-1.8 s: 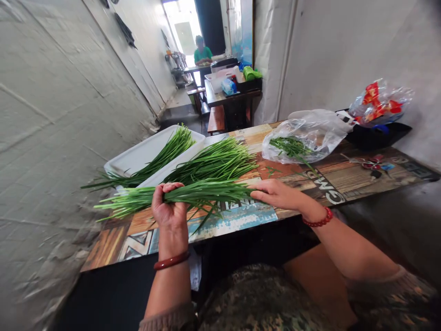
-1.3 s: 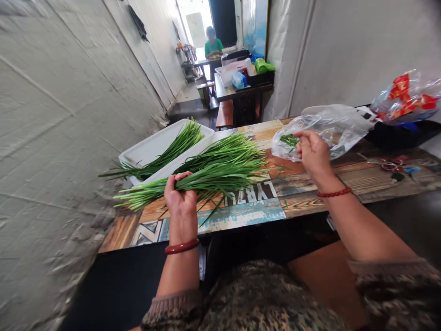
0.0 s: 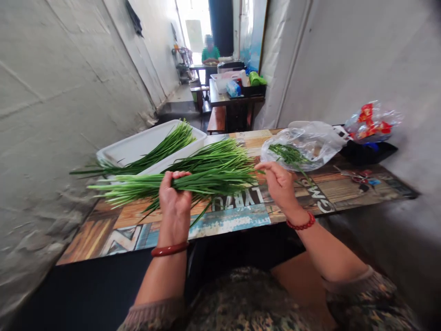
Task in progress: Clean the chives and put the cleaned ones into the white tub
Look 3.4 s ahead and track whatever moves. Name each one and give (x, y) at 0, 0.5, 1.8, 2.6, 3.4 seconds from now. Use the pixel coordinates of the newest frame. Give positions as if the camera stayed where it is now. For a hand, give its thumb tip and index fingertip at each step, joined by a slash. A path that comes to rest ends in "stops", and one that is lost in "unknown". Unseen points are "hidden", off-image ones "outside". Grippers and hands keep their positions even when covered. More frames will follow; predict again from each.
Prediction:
bunch of green chives: (178, 184) (186, 179) (175, 197) (179, 194) (180, 189)
left hand: (175, 170)/(173, 176) (176, 169)/(177, 173) (145, 174)/(160, 184) (153, 173)/(165, 183) (163, 172)/(171, 180)
right hand: (265, 171)/(254, 170) (268, 175)/(263, 176) (257, 182)/(249, 182) (231, 213)/(225, 208) (230, 206)/(224, 208)

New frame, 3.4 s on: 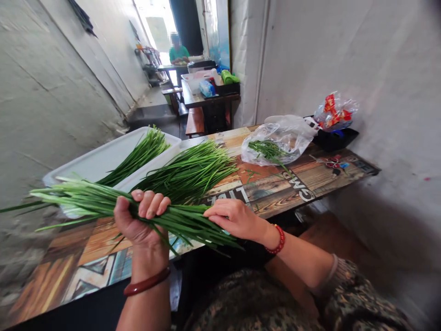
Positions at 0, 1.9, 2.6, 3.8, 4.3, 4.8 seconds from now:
bunch of green chives: (148, 211) (119, 166) hidden hidden hidden hidden
left hand: (123, 196)/(135, 203) (148, 161)/(140, 153) (206, 189)/(202, 188) (200, 198)/(205, 186) (206, 192)/(208, 188) (211, 192)/(213, 173)
right hand: (210, 217)/(204, 221) (242, 166)/(237, 160) (241, 168)/(236, 166) (241, 168)/(236, 166) (241, 167)/(236, 165) (237, 164)/(225, 167)

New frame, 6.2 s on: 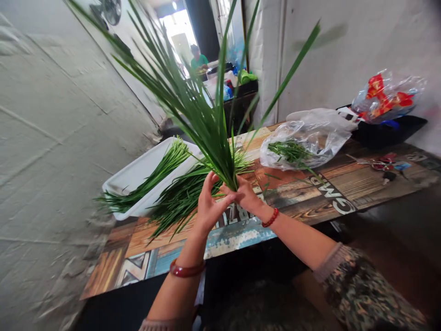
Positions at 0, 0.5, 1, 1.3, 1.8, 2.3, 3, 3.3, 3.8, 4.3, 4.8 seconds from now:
bunch of green chives: (205, 129) (212, 166) (180, 192) (195, 211) (198, 187) (209, 191) (217, 194) (219, 195) (218, 196) (218, 196) (208, 202)
left hand: (234, 196)/(218, 173) (238, 191)/(235, 185) (237, 219)/(237, 206) (232, 207)/(224, 180) (221, 185)/(219, 184) (238, 184)/(235, 173) (236, 180)/(232, 184) (238, 182)/(234, 187) (237, 183)/(231, 188) (237, 183)/(234, 189) (234, 189)/(233, 187)
right hand: (218, 187)/(217, 181) (219, 194)/(217, 187) (224, 194)/(224, 190) (224, 194)/(223, 194) (245, 171)/(240, 159) (240, 172)/(237, 172) (243, 168)/(245, 166) (246, 165)/(248, 169) (278, 150)/(278, 144) (248, 169)/(248, 170) (269, 152)/(268, 161)

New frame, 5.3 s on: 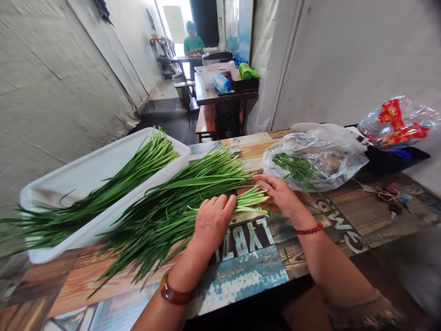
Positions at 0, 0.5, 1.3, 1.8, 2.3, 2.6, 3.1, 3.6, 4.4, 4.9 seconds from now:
bunch of green chives: (196, 219) (196, 218) (197, 221) (207, 221) (213, 224) (212, 223) (210, 222) (198, 225) (198, 214) (173, 199)
left hand: (227, 207)/(233, 198) (227, 207)/(233, 199) (232, 210)/(234, 207) (247, 222)/(248, 217) (260, 238)/(260, 237) (258, 239)/(260, 236) (257, 236)/(256, 236) (237, 214)/(241, 210) (226, 209)/(229, 201) (167, 179)/(168, 187)
right hand: (258, 184)/(253, 181) (254, 189)/(254, 192) (258, 188)/(255, 189) (270, 177)/(266, 177) (235, 212)/(226, 207) (219, 213)/(211, 211) (251, 171)/(252, 177) (305, 159)/(307, 150) (233, 193)/(224, 192) (245, 191)/(240, 189)

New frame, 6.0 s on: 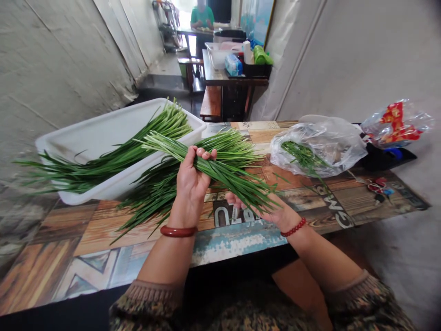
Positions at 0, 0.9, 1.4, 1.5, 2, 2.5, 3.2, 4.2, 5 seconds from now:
bunch of green chives: (205, 166) (202, 161) (196, 159) (206, 165) (201, 164) (201, 164) (202, 164) (196, 163) (202, 165)
right hand: (247, 189)/(236, 194) (267, 192)/(256, 187) (300, 161)/(291, 153) (311, 155)/(304, 148) (275, 182)/(269, 183) (259, 201)/(253, 185) (298, 171)/(287, 169) (274, 190)/(263, 190) (264, 200)/(259, 203)

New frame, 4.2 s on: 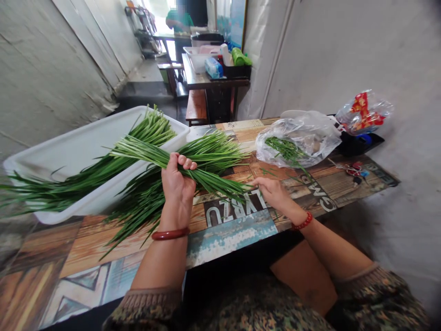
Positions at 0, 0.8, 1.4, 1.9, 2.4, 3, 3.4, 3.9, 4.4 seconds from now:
bunch of green chives: (181, 167) (187, 168) (204, 177) (212, 173) (215, 178) (191, 166) (122, 109) hidden hidden
left hand: (177, 149)/(178, 156) (183, 149)/(184, 159) (199, 155)/(199, 164) (215, 161)/(216, 161) (214, 162)/(219, 157) (190, 147)/(193, 158) (150, 108)/(145, 116) unknown
right hand: (261, 185)/(251, 186) (253, 196)/(248, 200) (279, 162)/(280, 153) (219, 188)/(215, 175) (220, 183)/(222, 189) (225, 179)/(228, 187) (226, 169)/(227, 180) (224, 170)/(226, 181) (260, 142)/(256, 142)

